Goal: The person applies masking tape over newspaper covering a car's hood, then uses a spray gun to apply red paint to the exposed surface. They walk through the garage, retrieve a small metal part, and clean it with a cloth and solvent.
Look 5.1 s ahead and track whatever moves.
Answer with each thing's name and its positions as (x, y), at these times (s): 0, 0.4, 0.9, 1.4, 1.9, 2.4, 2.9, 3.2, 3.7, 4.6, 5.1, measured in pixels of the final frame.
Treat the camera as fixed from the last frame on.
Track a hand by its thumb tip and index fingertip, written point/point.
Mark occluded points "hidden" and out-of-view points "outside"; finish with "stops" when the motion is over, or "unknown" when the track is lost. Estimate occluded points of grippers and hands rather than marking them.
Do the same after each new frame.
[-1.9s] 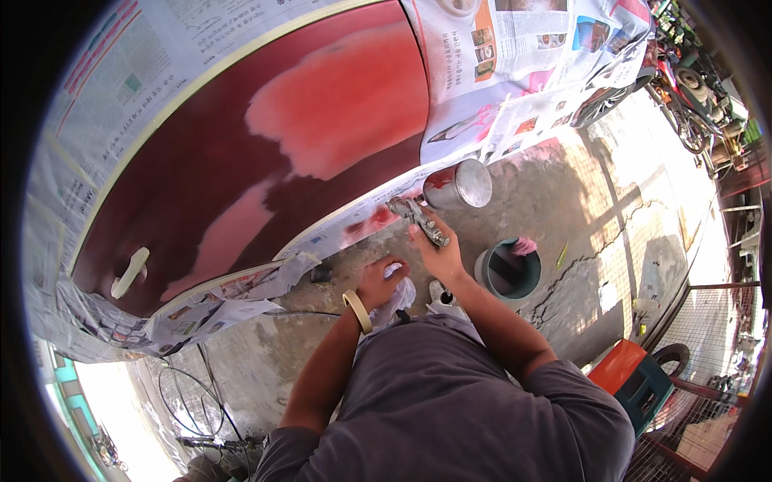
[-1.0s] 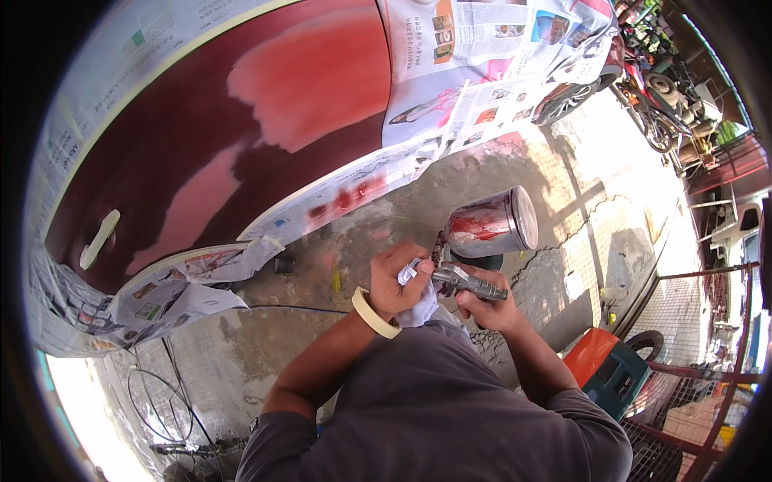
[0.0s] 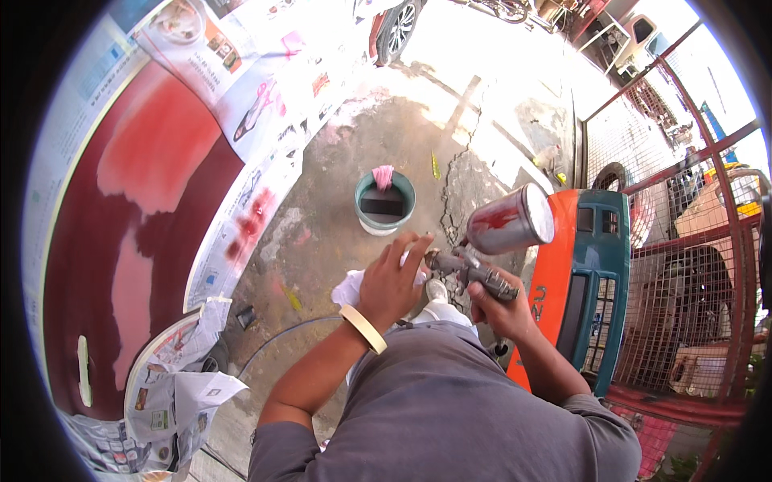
metal spray gun with paint cup: (489, 243) (530, 243) (567, 221) (577, 210) (554, 219) (537, 225) (524, 232) (522, 229) (535, 226) (559, 210) (558, 218)
small round metal air cap: (432, 258) (483, 246) (532, 235) (541, 224) (503, 249) (490, 260) (472, 268) (441, 267) (439, 266) (467, 271) (474, 286)
crumpled white cloth: (352, 287) (435, 249) (507, 255) (526, 264) (489, 293) (485, 316) (466, 324) (452, 313) (457, 309) (487, 326) (484, 339)
left hand: (420, 274)/(427, 249) (485, 267)/(487, 253) (528, 242)/(526, 232) (543, 220)/(539, 219) (502, 237)/(499, 253) (499, 251)/(498, 256) (468, 261)/(477, 265) (421, 245)/(452, 276) (411, 249)/(452, 261) (419, 258)/(481, 250) (400, 297)/(493, 256)
right hand: (466, 284)/(462, 269) (508, 286)/(507, 254) (562, 256)/(550, 232) (574, 246)/(557, 223) (557, 261)/(536, 236) (540, 271)/(518, 245) (524, 279)/(503, 255) (524, 277)/(501, 248) (558, 279)/(519, 241) (560, 277)/(544, 229) (601, 261)/(548, 234)

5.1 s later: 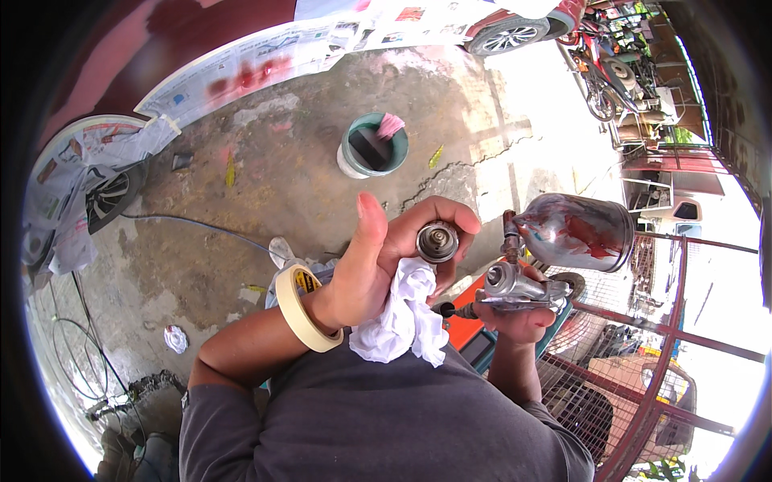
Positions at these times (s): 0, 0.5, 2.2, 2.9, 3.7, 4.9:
metal spray gun with paint cup: (545, 255) (541, 248) (500, 268) (420, 197) (417, 157) (369, 123)
small round metal air cap: (437, 241) (433, 244) (290, 179) (261, 222) (249, 242) hidden
crumpled white cloth: (404, 316) (394, 318) (304, 267) (266, 267) (251, 265) (297, 238)
left hand: (344, 184)/(474, 230) (369, 209)/(476, 221) (272, 160)/(310, 148) (262, 203)/(270, 222) (247, 235)/(254, 233) (286, 199)/(295, 193)
right hand: (557, 327)/(525, 263) (528, 305)/(504, 259) (476, 335)/(472, 273) (394, 224)/(405, 207) (386, 192)/(393, 184) (340, 218)/(336, 217)

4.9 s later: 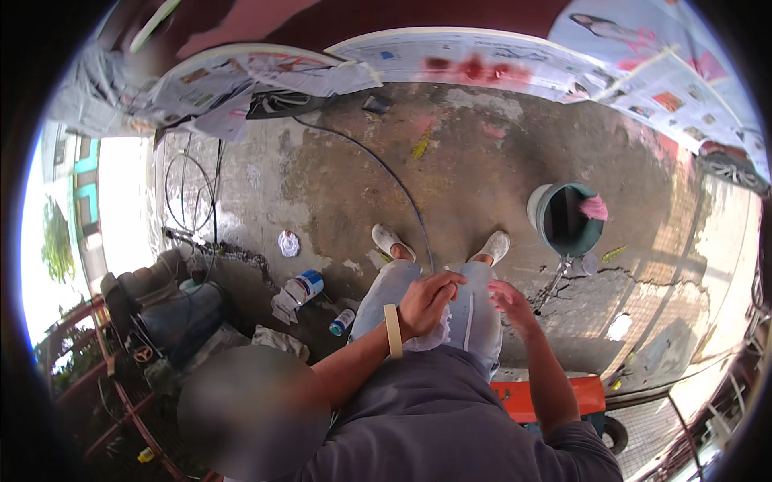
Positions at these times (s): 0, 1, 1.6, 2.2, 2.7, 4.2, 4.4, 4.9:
small round metal air cap: hidden (142, 246) (109, 247) (97, 204) (92, 181) (124, 56) (133, 37) outside
crumpled white cloth: (432, 333) (176, 209) (115, 237) (102, 202) (96, 179) (134, 52) (139, 38) outside
left hand: (448, 288)/(461, 283) (145, 244)/(134, 238) (114, 242)/(103, 248) (101, 204)/(92, 201) (95, 180)/(88, 178) (123, 58)/(125, 55) (131, 40)/(134, 35) outside
right hand: (492, 297)/(490, 286) (169, 206)/(177, 197) (114, 236)/(117, 237) (101, 200)/(102, 199) (96, 178)/(96, 177) (135, 46)/(137, 45) (140, 29)/(143, 30) outside

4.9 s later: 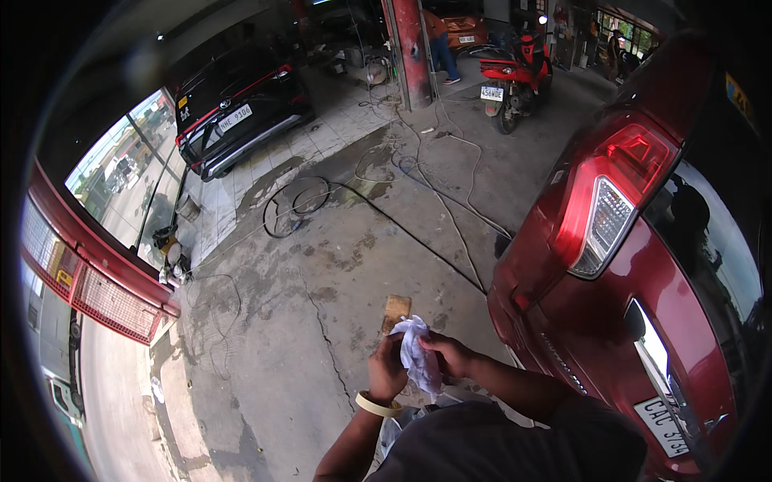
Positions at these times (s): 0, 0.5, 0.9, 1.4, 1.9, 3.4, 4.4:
small round metal air cap: (406, 369) (348, 233) (385, 137) (363, 109) (354, 75) (354, 50) (393, 35)
crumpled white cloth: (419, 353) (414, 217) (437, 171) (402, 83) (395, 86) (387, 74) (403, 57)
left hand: (416, 353)/(403, 336) (351, 234)/(345, 237) (389, 138)/(385, 137) (369, 109)/(363, 110) (359, 75)/(355, 74) (356, 50)/(356, 50) (392, 35)/(393, 35)
right hand: (422, 338)/(405, 339) (415, 199)/(398, 202) (448, 158)/(438, 160) (407, 75)/(400, 77) (403, 81)/(398, 83) (386, 73)/(387, 76) (406, 55)/(406, 57)

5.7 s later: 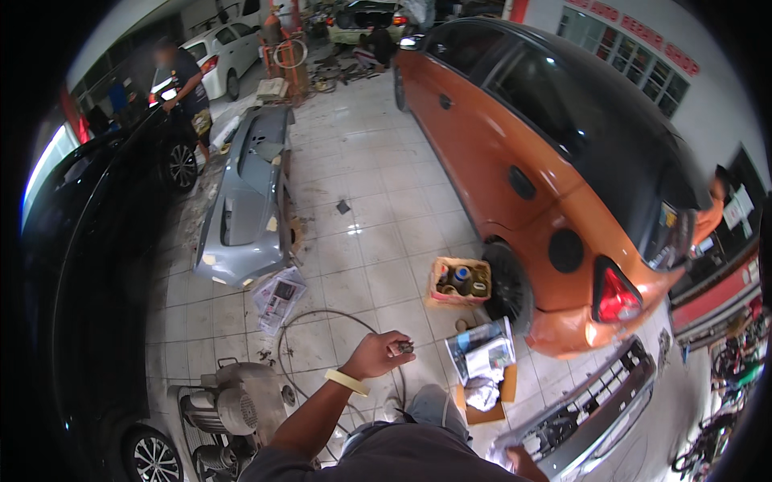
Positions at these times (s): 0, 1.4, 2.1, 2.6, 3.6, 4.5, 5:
small round metal air cap: (403, 347) (361, 95) (313, 79) (291, 71) (255, 59) (233, 66) (244, 54)
crumpled white cloth: (502, 455) hidden (349, 91) (320, 74) (277, 54) (268, 78) (265, 78)
left hand: (412, 358)/(407, 342) (364, 96)/(361, 96) (317, 76)/(313, 80) (294, 69)/(290, 73) (256, 58)/(255, 59) (235, 65)/(235, 66) (245, 54)/(246, 54)
right hand: (501, 442)/(497, 443) (424, 151)/(427, 156) (349, 89)/(348, 90) (361, 87)/(362, 91) (277, 54)/(278, 52) (267, 77)/(271, 78) (264, 78)/(267, 79)

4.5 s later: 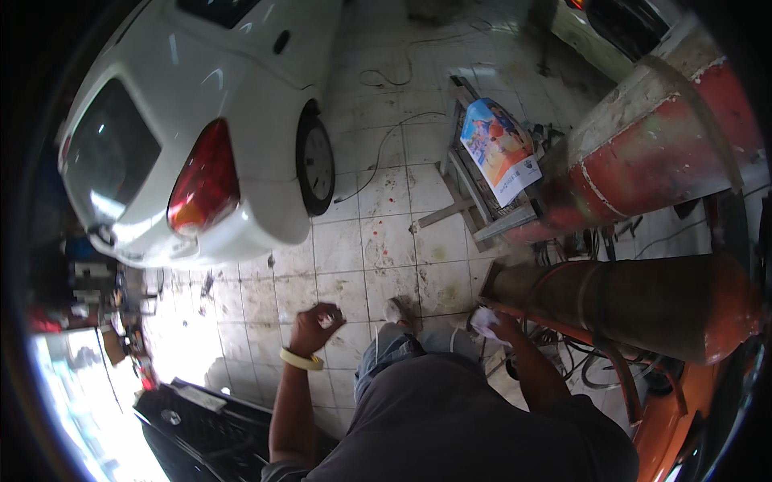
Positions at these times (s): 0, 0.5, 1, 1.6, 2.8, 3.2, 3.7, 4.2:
small round metal air cap: (326, 319) (326, 122) (334, 63) outside outside outside outside outside
crumpled white cloth: (486, 323) (445, 249) (376, 56) (474, 31) (520, 8) outside outside outside
left hand: (344, 322)/(335, 310) (335, 132)/(334, 122) (340, 66)/(337, 65) outside outside outside outside outside
right hand: (486, 327)/(492, 313) (444, 253)/(451, 248) (383, 61)/(382, 58) (472, 28)/(478, 33) (518, 5)/(521, 10) outside outside outside

